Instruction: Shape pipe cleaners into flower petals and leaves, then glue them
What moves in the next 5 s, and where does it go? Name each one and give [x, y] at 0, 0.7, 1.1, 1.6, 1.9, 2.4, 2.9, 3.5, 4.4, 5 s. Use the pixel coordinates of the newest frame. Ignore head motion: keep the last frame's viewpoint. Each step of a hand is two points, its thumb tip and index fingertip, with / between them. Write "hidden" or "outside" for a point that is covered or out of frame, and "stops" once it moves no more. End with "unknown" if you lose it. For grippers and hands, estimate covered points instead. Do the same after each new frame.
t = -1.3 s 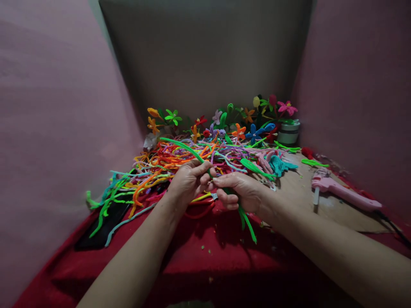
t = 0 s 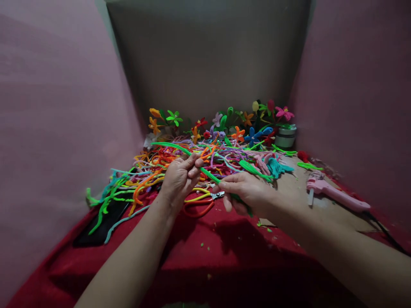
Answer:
green pipe cleaner bunch: [203, 170] [211, 171] [212, 171] [214, 172] [213, 174] [213, 173] [217, 168] [218, 170] [215, 166] [220, 157]
left hand: [200, 155]/[199, 158] [211, 163]/[210, 164] [213, 167]/[212, 165] [213, 165]/[208, 170] [211, 163]/[205, 171] [210, 162]/[205, 169] [215, 167]/[216, 167] [209, 174]/[217, 167] [219, 168]/[209, 175] [211, 167]/[214, 163]
right hand: [220, 188]/[214, 196] [211, 176]/[209, 180] [213, 175]/[210, 178] [215, 177]/[214, 182] [213, 177]/[214, 183] [214, 176]/[210, 178] [220, 172]/[217, 175] [223, 174]/[221, 176] [221, 177]/[219, 181] [224, 161]/[227, 169]

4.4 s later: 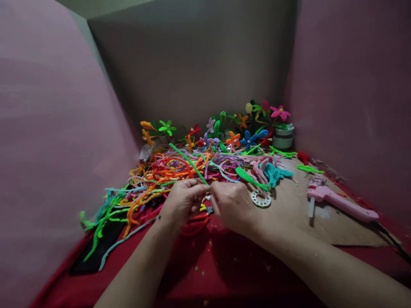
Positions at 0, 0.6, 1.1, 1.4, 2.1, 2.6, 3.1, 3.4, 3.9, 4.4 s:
green pipe cleaner bunch: [206, 183] [209, 176] [206, 192] [204, 188] [205, 189] [200, 195] [193, 192] [191, 199] [194, 203] [199, 205]
left hand: [210, 186]/[200, 194] [201, 186]/[203, 182] [204, 195]/[208, 197] [208, 193]/[202, 200] [204, 186]/[202, 195] [194, 187]/[189, 194] [187, 183]/[180, 190] [185, 184]/[178, 190] [183, 184]/[176, 191] [192, 187]/[186, 194]
right hand: [213, 194]/[212, 198] [213, 181]/[215, 190] [209, 196]/[213, 203] [208, 198]/[214, 208] [206, 194]/[208, 203] [211, 208]/[205, 208] [215, 213]/[208, 218] [208, 220]/[207, 233] [232, 231]/[209, 232] [194, 209]/[193, 214]

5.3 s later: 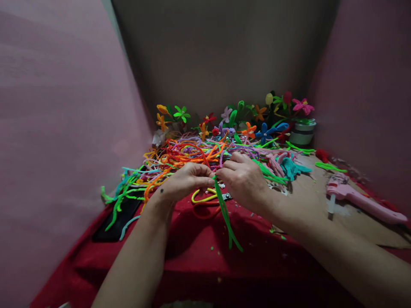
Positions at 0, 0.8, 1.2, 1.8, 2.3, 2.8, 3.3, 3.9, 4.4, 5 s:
green pipe cleaner bunch: [221, 200] [226, 202] [235, 199] [228, 198] [231, 201] [228, 195] [221, 188] [223, 181] [222, 178] [222, 181]
left hand: [215, 184]/[213, 187] [218, 176]/[215, 178] [220, 176]/[219, 177] [217, 174]/[216, 175] [222, 168]/[221, 173] [217, 166]/[212, 174] [221, 168]/[214, 176] [228, 177]/[218, 185] [228, 174]/[219, 183] [216, 165]/[207, 169]
right hand: [220, 174]/[222, 180] [219, 182]/[224, 192] [221, 181]/[220, 188] [218, 183]/[216, 185] [219, 186]/[219, 187] [221, 194]/[220, 197] [220, 196]/[217, 199] [223, 191]/[220, 194] [221, 188]/[219, 192] [221, 191]/[223, 196]

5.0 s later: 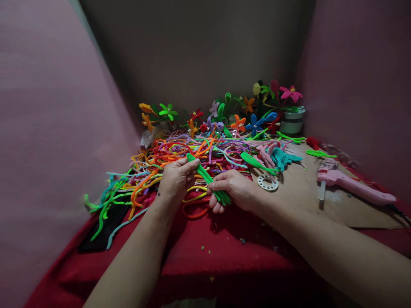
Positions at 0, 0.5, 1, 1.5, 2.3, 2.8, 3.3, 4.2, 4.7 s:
green pipe cleaner bunch: [208, 179] [208, 178] [213, 177] [209, 179] [208, 182] [209, 181] [209, 180] [210, 176] [203, 172]
left hand: [201, 162]/[192, 168] [197, 160]/[191, 170] [213, 170]/[208, 180] [203, 163]/[192, 170] [197, 164]/[195, 168] [198, 161]/[194, 169] [207, 170]/[203, 175] [215, 173]/[209, 181] [208, 169]/[201, 175]

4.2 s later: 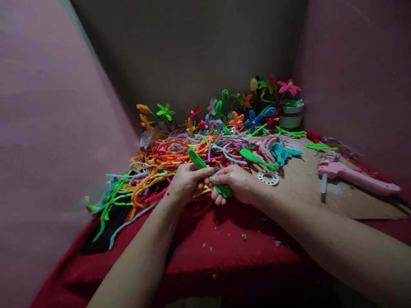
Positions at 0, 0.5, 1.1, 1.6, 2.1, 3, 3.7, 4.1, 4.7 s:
green pipe cleaner bunch: [209, 173] [202, 169] [204, 170] [205, 174] [213, 185] [220, 189] [208, 173] [209, 176] [219, 182]
left hand: [214, 169]/[208, 179] [207, 166]/[200, 173] [213, 169]/[204, 180] [196, 160]/[195, 155] [217, 189]/[221, 189] [219, 188]/[218, 196] [203, 176]/[207, 179] [206, 179]/[208, 184] [213, 184]/[216, 188]
right hand: [211, 182]/[210, 186] [212, 185]/[209, 188] [212, 185]/[210, 188] [214, 187]/[213, 190] [219, 192]/[219, 198] [221, 193]/[221, 199] [214, 174]/[214, 177] [213, 175]/[214, 176] [218, 182]/[222, 184]

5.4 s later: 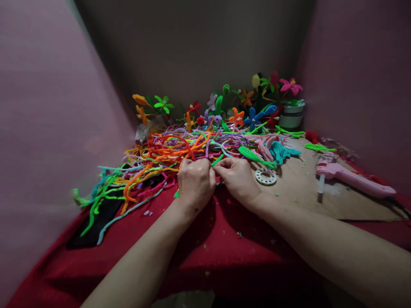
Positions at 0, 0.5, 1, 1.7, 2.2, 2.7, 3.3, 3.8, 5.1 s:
green pipe cleaner bunch: [213, 165] [210, 175] [210, 175] [197, 155] [202, 157] [201, 162] [200, 164] [202, 165] [200, 168]
left hand: [210, 169]/[211, 173] [208, 174]/[207, 182] [206, 173]/[208, 177] [209, 160]/[195, 171] [212, 163]/[206, 168] [202, 156]/[199, 159] [203, 159]/[197, 165] [202, 156]/[195, 161] [189, 148]/[186, 153]
right hand: [215, 168]/[214, 172] [215, 173]/[215, 176] [213, 177]/[214, 179] [206, 166]/[207, 173] [207, 171]/[210, 177] [203, 176]/[209, 182] [204, 176]/[206, 183] [206, 176]/[209, 185] [206, 180]/[211, 189]

